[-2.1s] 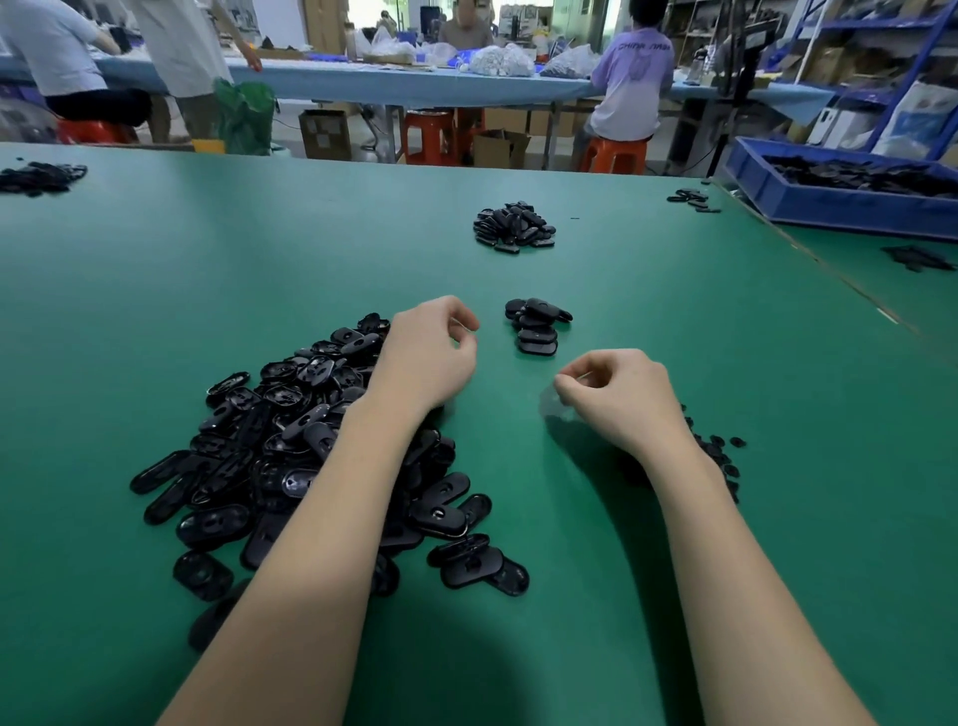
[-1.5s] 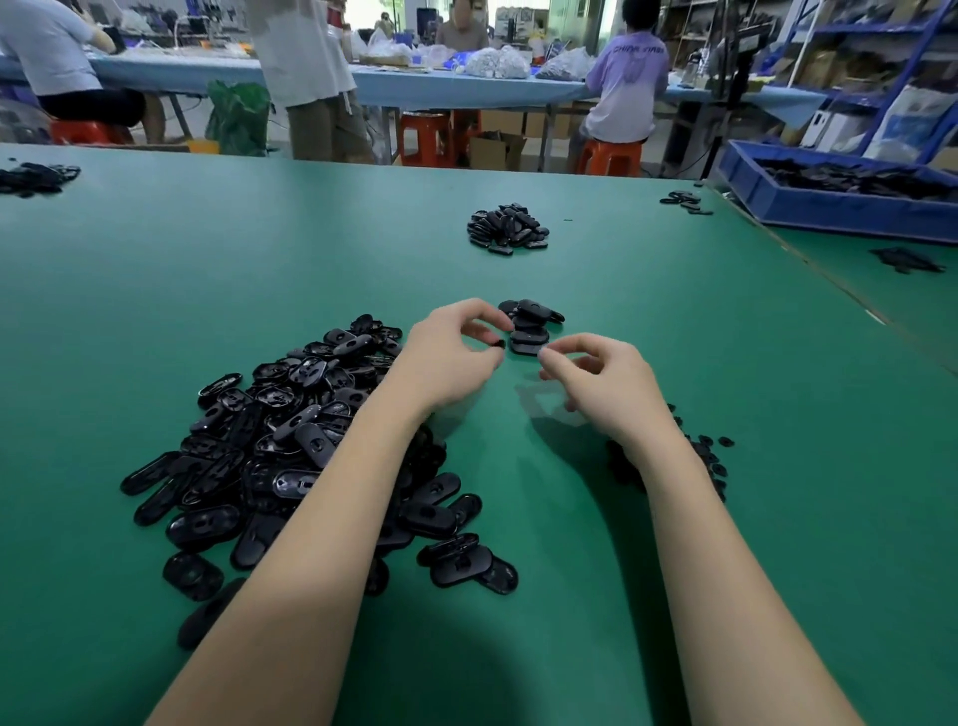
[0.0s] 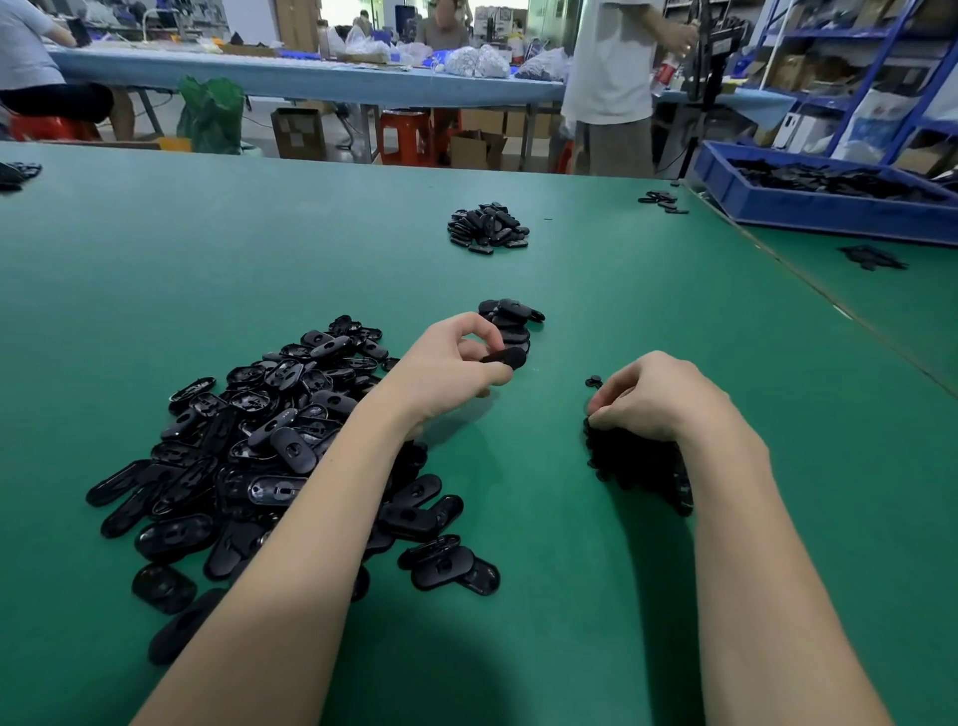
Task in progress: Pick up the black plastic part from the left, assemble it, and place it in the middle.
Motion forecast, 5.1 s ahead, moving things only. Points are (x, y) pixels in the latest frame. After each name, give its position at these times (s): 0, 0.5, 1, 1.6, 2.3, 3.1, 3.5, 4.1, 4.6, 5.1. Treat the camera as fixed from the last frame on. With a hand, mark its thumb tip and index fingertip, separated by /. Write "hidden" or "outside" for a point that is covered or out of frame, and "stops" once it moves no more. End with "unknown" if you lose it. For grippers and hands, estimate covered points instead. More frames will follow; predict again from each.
black oval plastic shell: (504, 358) (495, 361) (511, 348) (519, 351) (518, 346) (511, 354) (511, 356) (510, 353) (511, 335) (504, 335)
small black plastic button: hidden (576, 380) (528, 353) hidden hidden hidden hidden hidden hidden hidden
left hand: (505, 373)/(500, 355) (501, 353)/(496, 337) (492, 337)/(497, 329) (507, 344)/(515, 335) (500, 343)/(511, 324) (511, 374)/(509, 354) (510, 376)/(508, 358) (510, 370)/(505, 353) (470, 346)/(477, 340) (460, 339)/(477, 343)
right hand: (594, 416)/(593, 413) (582, 377)/(572, 379) (533, 360)/(529, 352) (519, 350)/(539, 345) (524, 340)/(533, 351) (525, 361)/(532, 370) (523, 364)/(531, 374) (521, 358)/(532, 357) (527, 333)/(529, 325) (520, 335)/(520, 331)

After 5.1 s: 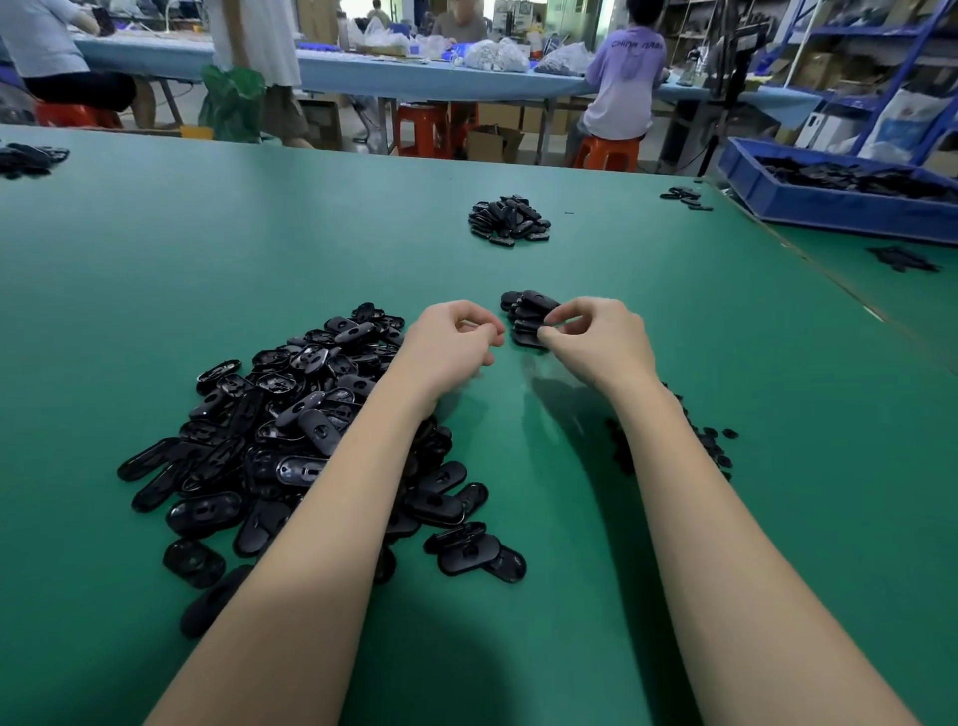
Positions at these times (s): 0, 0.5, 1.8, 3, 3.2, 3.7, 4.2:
black oval plastic shell: (434, 507) (434, 507) (543, 365) (553, 350) (557, 349) (559, 346) (555, 337)
left hand: (485, 328)/(503, 332) (500, 316)/(519, 320) (530, 355)/(549, 343) (544, 352)/(543, 336) (546, 359)/(543, 338) (555, 366)/(555, 339) (549, 356)/(550, 331)
right hand: (545, 326)/(545, 322) (487, 476)/(491, 463) (614, 456)/(606, 441) (573, 360)/(570, 358) (577, 350)/(575, 349) (567, 347)/(574, 348) (562, 334)/(572, 351)

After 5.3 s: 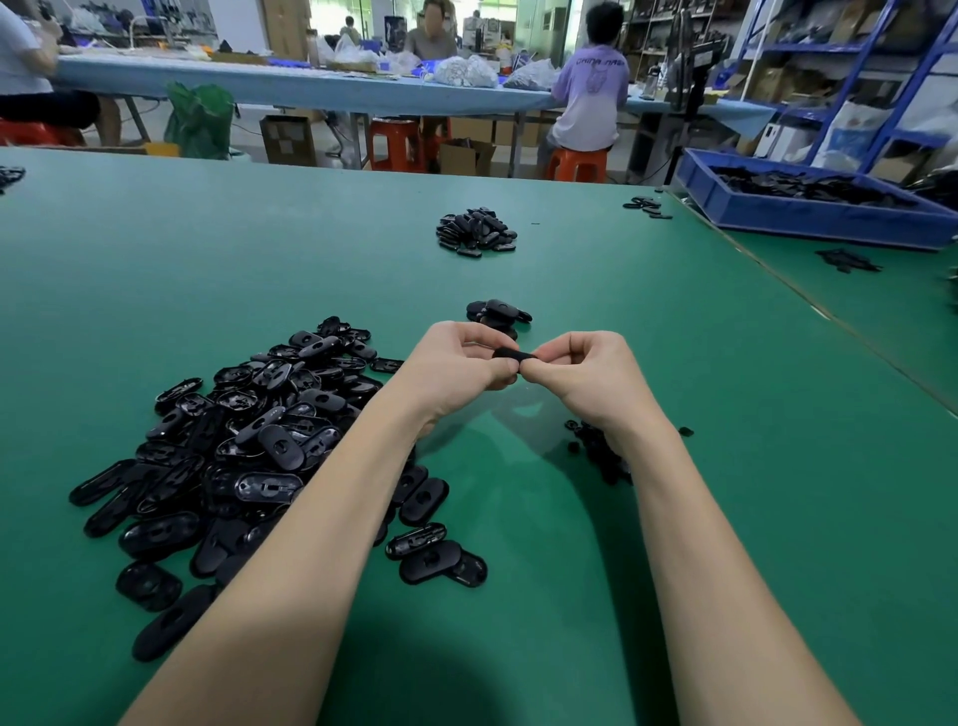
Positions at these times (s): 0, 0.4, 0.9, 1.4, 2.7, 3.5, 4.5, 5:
black oval plastic shell: (512, 355) (510, 361) (496, 322) (492, 323) hidden hidden hidden hidden
black oval plastic shell: hidden hidden hidden hidden (461, 414) (503, 373) stops
left hand: (511, 370)/(515, 355) (506, 374)/(515, 351) (484, 325)/(485, 319) (485, 322)/(485, 316) (494, 341)/(501, 356) (482, 373)/(498, 365) (487, 372)/(496, 361) (494, 378)/(502, 361)
right hand: (517, 364)/(534, 367) (523, 360)/(531, 356) (541, 359)/(543, 360) (528, 365)/(527, 366) (469, 398)/(478, 404) (564, 452)/(563, 438) (527, 372)/(523, 366) (508, 365)/(523, 358)

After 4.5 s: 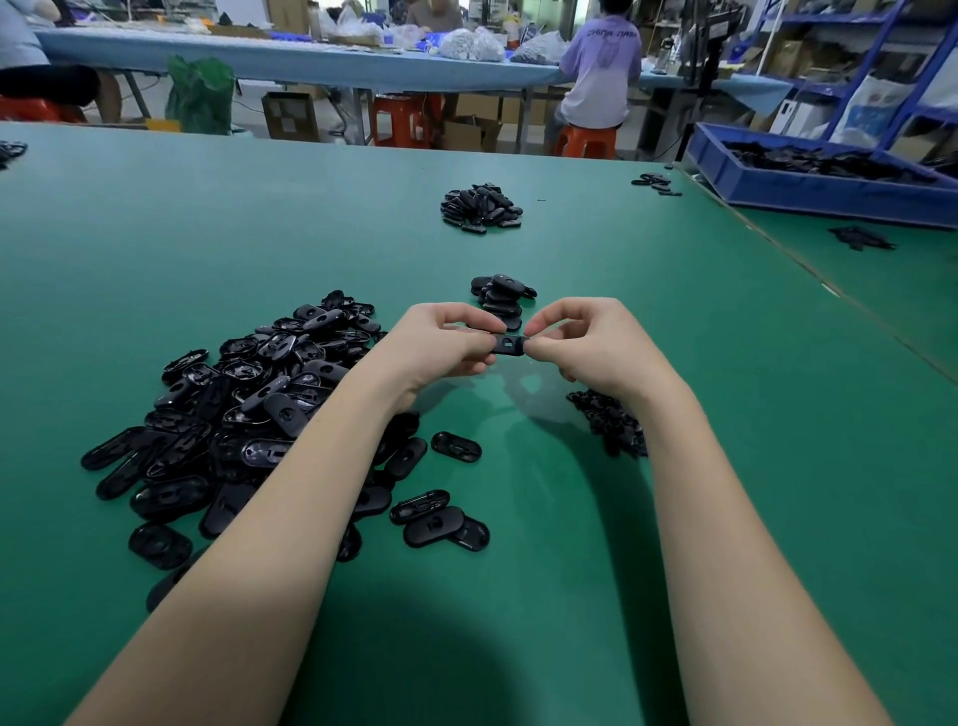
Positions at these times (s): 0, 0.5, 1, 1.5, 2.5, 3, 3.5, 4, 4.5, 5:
black oval plastic shell: (507, 344) (510, 344) (510, 349) (498, 332) (507, 339) (510, 342) (493, 313) (499, 295) hidden hidden
black oval plastic shell: (457, 446) (457, 446) (457, 446) (457, 446) (457, 446) (457, 446) (457, 446) (457, 446) (463, 450) (502, 370)
left hand: (490, 344)/(500, 334) (498, 351)/(507, 333) (495, 350)/(507, 340) (502, 349)/(503, 333) (509, 354)/(509, 342) (512, 352)/(511, 340) (496, 318)/(484, 304) (494, 292)/(488, 290) (492, 313)/(491, 319) (501, 314)/(504, 327)
right hand: (531, 344)/(527, 339) (512, 337)/(527, 331) (507, 347)/(528, 344) (513, 342)/(525, 344) (516, 347)/(531, 351) (519, 349)/(534, 355) (539, 326)/(541, 335) (534, 332)/(535, 339) (456, 441)/(473, 423) (508, 366)/(515, 361)

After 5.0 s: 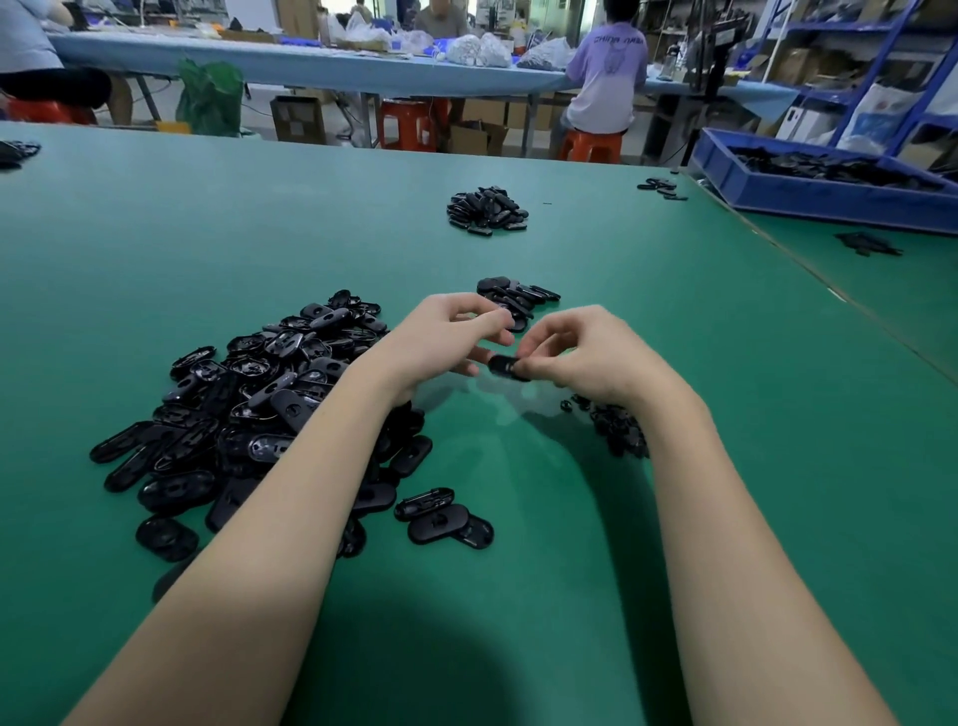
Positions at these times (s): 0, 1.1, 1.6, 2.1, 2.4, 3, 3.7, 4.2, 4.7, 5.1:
black oval plastic shell: (509, 367) (522, 340) (522, 334) (526, 333) (526, 332) (527, 327) (526, 332) (520, 332) (518, 324) (503, 285)
left hand: (507, 314)/(509, 327) (513, 325)/(525, 330) (511, 346)/(517, 325) (523, 347)/(525, 323) (529, 350)/(532, 324) (527, 340)/(533, 324) (517, 338)/(525, 328) (522, 347)/(526, 333) (520, 333)/(519, 318) (518, 273)/(500, 276)
right hand: (513, 366)/(520, 361) (556, 359)/(559, 356) (557, 334)/(554, 338) (546, 332)/(542, 328) (540, 332)/(543, 330) (531, 330)/(547, 337) (532, 336)/(542, 337) (527, 338)/(546, 344) (536, 324)/(546, 321) (549, 325)/(554, 330)

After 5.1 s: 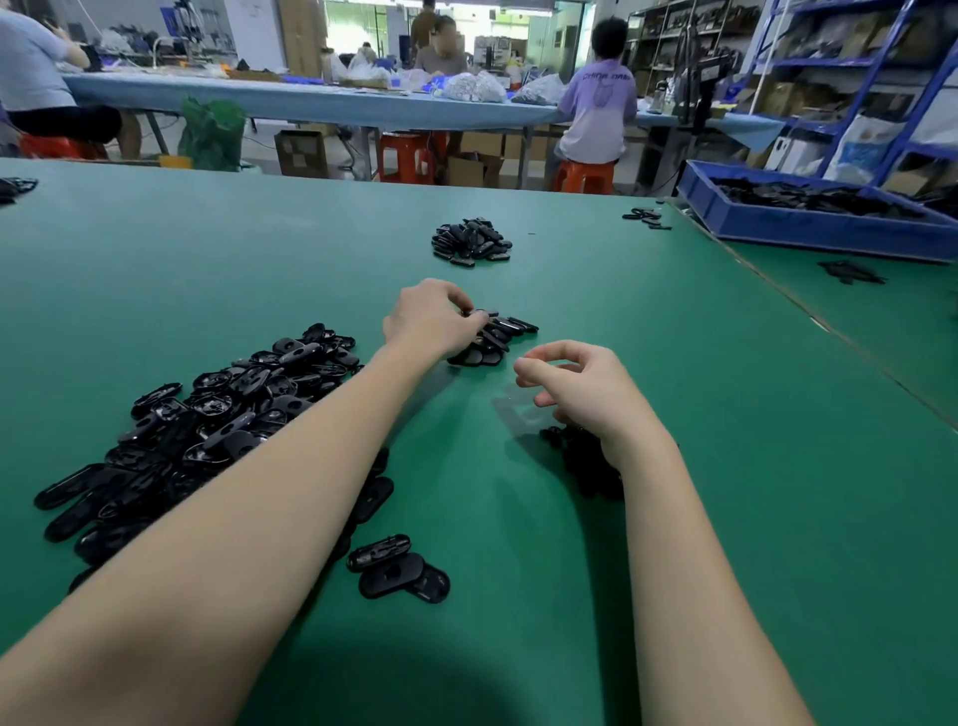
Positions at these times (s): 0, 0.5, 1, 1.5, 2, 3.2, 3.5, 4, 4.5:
black oval plastic shell: hidden hidden hidden (385, 428) (480, 371) (481, 371) (486, 367) (486, 363) (475, 361)
left hand: (491, 306)/(474, 309) (452, 318)/(448, 329) (442, 336)/(447, 348) (437, 333)/(445, 349) (471, 356)/(477, 373) (463, 375)/(477, 366) (469, 371)/(482, 358) (475, 368)/(484, 355) (457, 367)/(475, 357)
right hand: (518, 361)/(524, 365) (491, 377)/(497, 383) (373, 451)/(374, 439) (412, 426)/(396, 426) (505, 374)/(497, 369) (506, 369)/(501, 367) (506, 364)/(502, 362) (493, 352)/(502, 356) (476, 360)/(490, 359)

